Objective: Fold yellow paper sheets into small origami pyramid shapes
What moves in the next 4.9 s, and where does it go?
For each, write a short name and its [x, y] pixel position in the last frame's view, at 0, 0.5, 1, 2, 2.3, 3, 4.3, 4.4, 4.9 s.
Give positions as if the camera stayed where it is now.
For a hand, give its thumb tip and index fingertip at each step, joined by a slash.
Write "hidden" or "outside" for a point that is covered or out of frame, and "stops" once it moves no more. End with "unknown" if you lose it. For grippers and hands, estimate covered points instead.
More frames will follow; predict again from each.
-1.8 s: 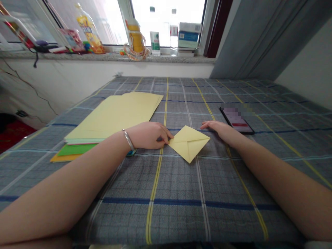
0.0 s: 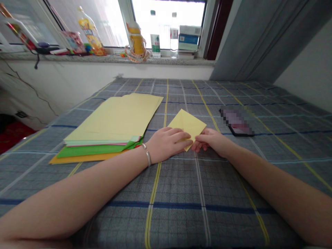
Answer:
folded yellow origami paper: [186, 129] [184, 129] [183, 125] [188, 121] [188, 129] [188, 142] [189, 144] stops
left hand: [186, 148]/[191, 143] [184, 147]/[188, 145] [183, 142]/[186, 127] [174, 123]/[171, 125] [173, 125]/[172, 120] [176, 137]/[179, 133] [181, 152]/[186, 144] [181, 152]/[187, 145] [182, 152]/[186, 148]
right hand: [193, 141]/[192, 144] [201, 128]/[201, 133] [197, 133]/[197, 135] [205, 121]/[199, 127] [202, 124]/[202, 122] [199, 137]/[200, 136] [195, 139]/[187, 134] [196, 138]/[189, 132] [193, 143]/[189, 138]

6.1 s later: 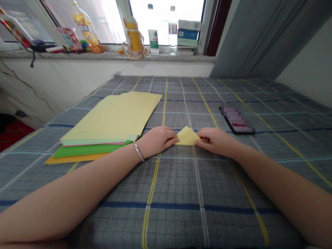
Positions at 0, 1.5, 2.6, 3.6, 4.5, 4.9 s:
left hand: [180, 141]/[174, 143] [181, 144]/[177, 144] [168, 145]/[165, 147] [167, 140]/[164, 143] [176, 136]/[178, 134] [185, 141]/[189, 134]
right hand: [195, 143]/[205, 145] [188, 145]/[195, 148] [190, 135]/[197, 139] [191, 134]/[198, 139] [193, 135]/[194, 130] [193, 133]/[194, 134]

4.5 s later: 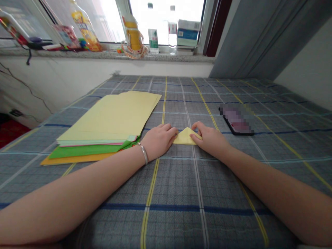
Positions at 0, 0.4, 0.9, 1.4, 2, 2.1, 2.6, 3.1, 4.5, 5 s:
folded yellow origami paper: [186, 137] [188, 137] [191, 139] [192, 138] [193, 139] [193, 139] [193, 139] [191, 138] [188, 138] [188, 135]
left hand: [176, 137]/[177, 134] [184, 142]/[189, 135] [190, 140]/[192, 130] [192, 141]/[192, 129] [193, 141]/[192, 129] [193, 141]/[192, 129] [193, 142]/[192, 128] [193, 142]/[192, 129] [182, 146]/[187, 137] [187, 142]/[188, 137]
right hand: [193, 135]/[193, 131] [193, 134]/[193, 135] [193, 135]/[195, 131] [199, 142]/[208, 145] [200, 144]/[208, 147] [201, 145]/[208, 148] [208, 145]/[214, 148] [197, 141]/[197, 143] [194, 145]/[192, 143] [191, 138]/[193, 139]

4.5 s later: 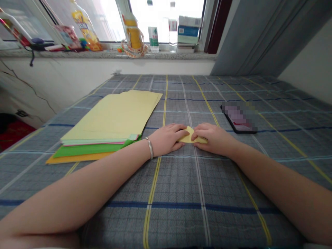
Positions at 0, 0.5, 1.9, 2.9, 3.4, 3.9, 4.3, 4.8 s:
folded yellow origami paper: [189, 136] [190, 134] [187, 124] [190, 129] [191, 125] [196, 122] [194, 125] [191, 127]
left hand: [184, 144]/[188, 135] [189, 140]/[189, 136] [181, 127]/[179, 128] [188, 132]/[184, 132] [184, 129]/[178, 129] [181, 127]/[175, 126] [181, 129]/[177, 129] [184, 130]/[182, 130]
right hand: [196, 144]/[193, 142] [192, 137]/[194, 138] [207, 127]/[206, 130] [195, 132]/[196, 135] [204, 128]/[204, 129] [212, 123]/[212, 124] [208, 125]/[208, 126] [198, 130]/[200, 133]

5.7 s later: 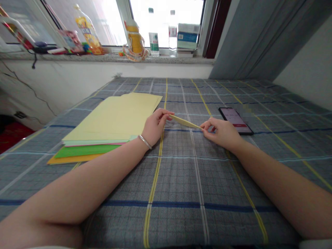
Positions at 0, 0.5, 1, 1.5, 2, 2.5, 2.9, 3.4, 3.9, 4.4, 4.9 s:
folded yellow origami paper: [185, 122] [184, 129] [184, 127] [186, 127] [190, 128] [190, 132] [190, 136] [190, 138] stops
left hand: [168, 114]/[172, 115] [176, 118]/[175, 110] [183, 126]/[182, 112] [185, 129]/[182, 108] [189, 133]/[192, 119] [182, 133]/[193, 123] [179, 136]/[190, 124] [181, 136]/[192, 127] [185, 142]/[196, 130] [189, 145]/[194, 129] [187, 148]/[192, 131]
right hand: [204, 131]/[207, 132] [192, 140]/[191, 137] [191, 137]/[188, 133] [193, 136]/[189, 125] [192, 130]/[195, 127] [197, 131]/[201, 129] [200, 134]/[203, 132] [202, 137]/[203, 137] [200, 133]/[195, 133] [193, 138]/[187, 126] [191, 144]/[186, 126]

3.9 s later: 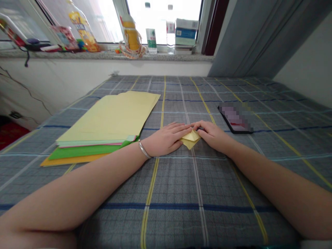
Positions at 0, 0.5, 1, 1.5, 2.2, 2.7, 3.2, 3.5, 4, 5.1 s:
folded yellow origami paper: [190, 138] [190, 139] [190, 139] [190, 138] [189, 137] [189, 136] [188, 134] [189, 134] [190, 125] [190, 127]
left hand: [183, 142]/[195, 130] [188, 145]/[193, 128] [186, 147]/[190, 130] [188, 144]/[190, 130] [190, 142]/[181, 138] [188, 144]/[177, 143] [184, 137]/[182, 128] [185, 133]/[181, 135] [184, 126]/[181, 128] [181, 123]/[181, 123]
right hand: [199, 132]/[194, 133] [192, 137]/[186, 125] [189, 143]/[184, 125] [186, 148]/[186, 126] [188, 147]/[195, 138] [188, 148]/[202, 144] [190, 140]/[196, 133] [191, 133]/[198, 137] [190, 135]/[186, 129] [196, 134]/[194, 132]

